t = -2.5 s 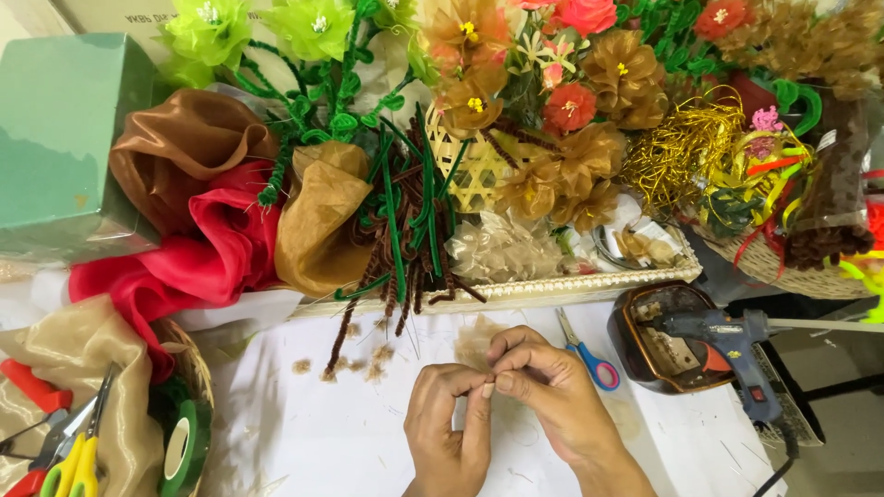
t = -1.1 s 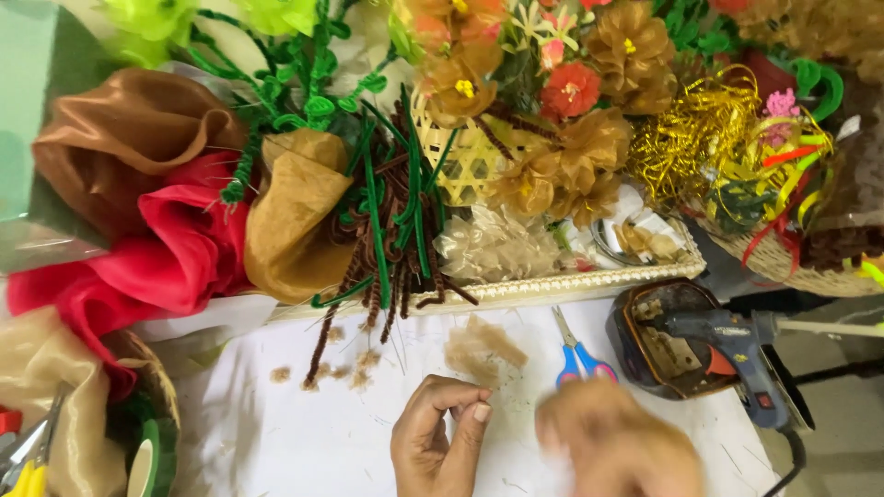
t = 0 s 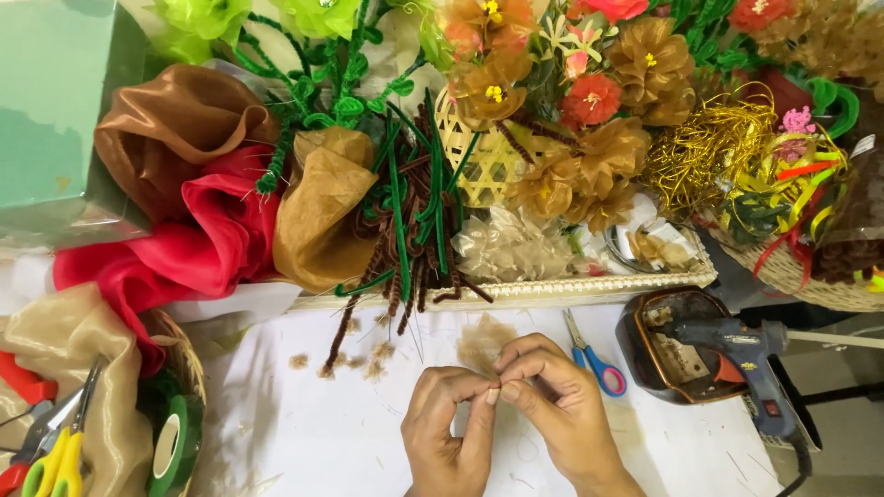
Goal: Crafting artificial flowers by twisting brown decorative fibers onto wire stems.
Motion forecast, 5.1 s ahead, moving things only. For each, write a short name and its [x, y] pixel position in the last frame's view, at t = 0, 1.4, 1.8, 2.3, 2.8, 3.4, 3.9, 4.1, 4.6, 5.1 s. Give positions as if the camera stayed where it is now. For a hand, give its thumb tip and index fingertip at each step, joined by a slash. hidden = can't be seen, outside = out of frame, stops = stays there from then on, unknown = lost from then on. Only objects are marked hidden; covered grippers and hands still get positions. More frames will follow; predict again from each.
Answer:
thin wire with sheer brown fibers: [499, 387] [516, 383] [521, 386] [521, 386] [519, 385] stops
left hand: [490, 387]/[493, 388] [509, 393]/[513, 386] [514, 396]/[518, 391] stops
right hand: [503, 383]/[501, 389] [526, 371]/[522, 373] [526, 373]/[522, 379] [527, 372]/[520, 377] [524, 373]/[519, 377] stops

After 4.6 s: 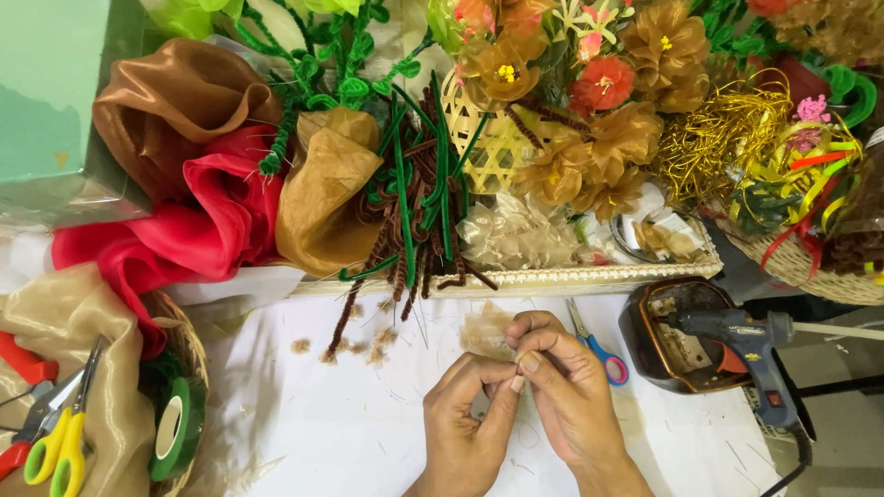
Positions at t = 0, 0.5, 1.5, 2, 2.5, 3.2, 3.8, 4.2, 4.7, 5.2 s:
thin wire with sheer brown fibers: [519, 369] [519, 369] [517, 368] [516, 367] [515, 369] [519, 371] [514, 370] [515, 368] [508, 364] [501, 365]
left hand: [517, 377]/[522, 379] [518, 377]/[523, 379] [515, 376]/[520, 379] [514, 377]/[521, 379] [514, 379]/[521, 382] [517, 380]/[519, 382] [503, 381]/[513, 370] [508, 380]/[498, 399] [502, 370]/[503, 374] [484, 373]/[493, 369]
right hand: [524, 357]/[519, 358] [524, 357]/[518, 359] [523, 358]/[517, 358] [523, 359]/[517, 358] [521, 359]/[516, 362] [520, 361]/[518, 365] [520, 366]/[515, 371] [515, 368]/[512, 368] [509, 362]/[502, 368] [518, 360]/[513, 368]

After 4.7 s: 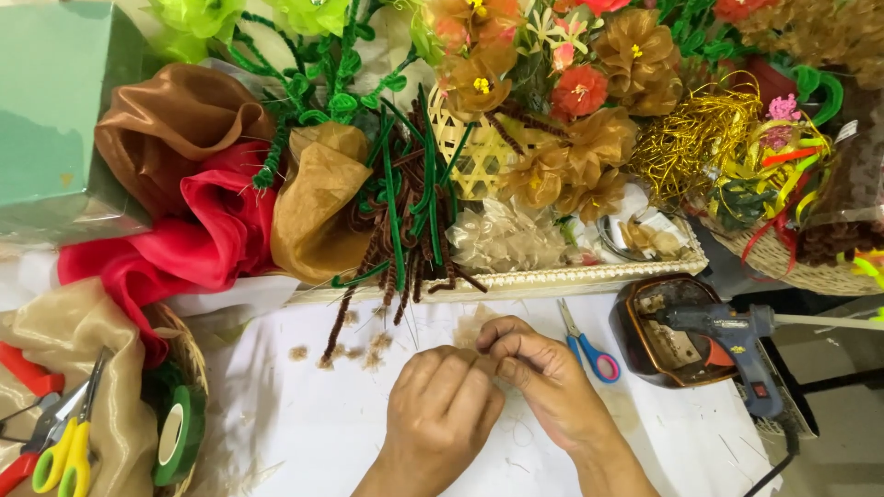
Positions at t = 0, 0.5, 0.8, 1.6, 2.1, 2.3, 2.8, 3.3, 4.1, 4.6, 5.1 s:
thin wire with sheer brown fibers: [493, 362] [486, 362] [507, 366] [508, 352] [498, 361] [496, 363] [489, 366] [494, 359] [508, 358] stops
left hand: [485, 366]/[487, 370] [467, 369]/[476, 365] [494, 388]/[494, 373] [493, 364]/[496, 358] [493, 366]/[497, 345] [489, 363]/[495, 355] [481, 359]/[482, 373] [479, 358]/[482, 363] [504, 369]/[503, 363] [508, 374]/[508, 367] [511, 374]/[507, 371]
right hand: [496, 360]/[489, 367] [504, 358]/[500, 366] [520, 350]/[518, 355] [524, 343]/[521, 349] [506, 360]/[507, 361] [504, 361]/[503, 362] [496, 370]/[494, 348] [508, 361]/[506, 344] [517, 349]/[515, 343] [517, 351]/[512, 355] [515, 352]/[510, 356]

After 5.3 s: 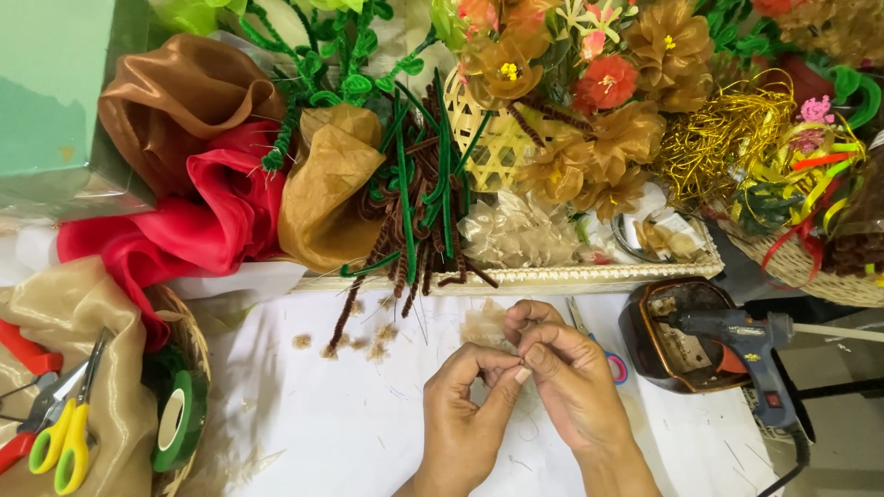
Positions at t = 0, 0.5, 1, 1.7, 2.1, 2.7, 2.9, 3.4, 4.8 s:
left hand: [524, 370]/[520, 370] [525, 369]/[521, 371] [525, 368]/[520, 370] [523, 366]/[519, 368] [512, 364]/[513, 347] [506, 361]/[514, 360] [497, 359]/[501, 362] [498, 357]/[504, 360] [510, 371]/[512, 366]
right hand: [529, 348]/[522, 352] [530, 350]/[524, 353] [532, 350]/[526, 352] [531, 350]/[523, 351] [528, 353]/[523, 351] [514, 356]/[514, 354] [509, 363]/[506, 342] [515, 364]/[514, 347] [517, 345]/[514, 351]

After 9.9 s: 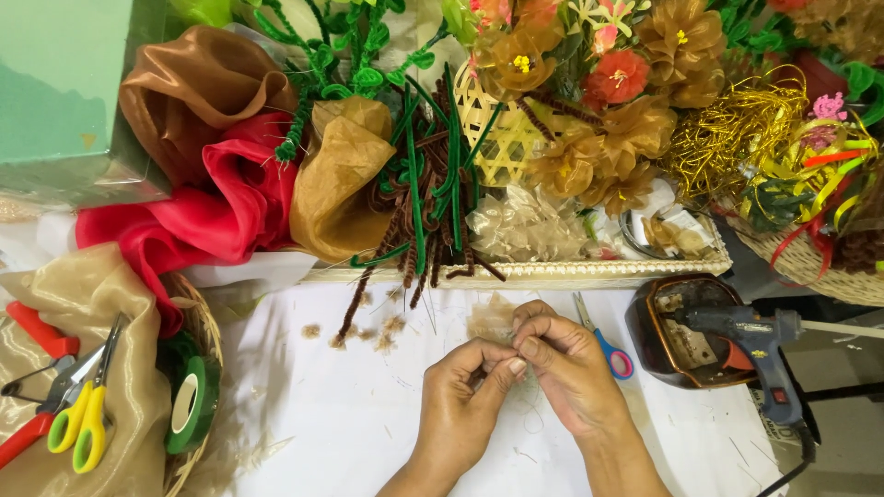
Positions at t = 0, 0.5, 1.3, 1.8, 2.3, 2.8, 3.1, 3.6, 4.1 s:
left hand: [520, 362]/[523, 367] [522, 365]/[522, 372] [511, 357]/[511, 352] [509, 367]/[514, 358] [487, 353]/[492, 352] [485, 362]/[493, 362] [517, 367]/[515, 354] [516, 363]/[514, 329] [507, 353]/[508, 335]
right hand: [521, 344]/[519, 344] [521, 344]/[519, 346] [519, 351]/[516, 352] [513, 353]/[504, 356] [522, 343]/[516, 352] [532, 338]/[528, 341] [534, 335]/[535, 338] [543, 327]/[540, 330] [523, 344]/[522, 345]

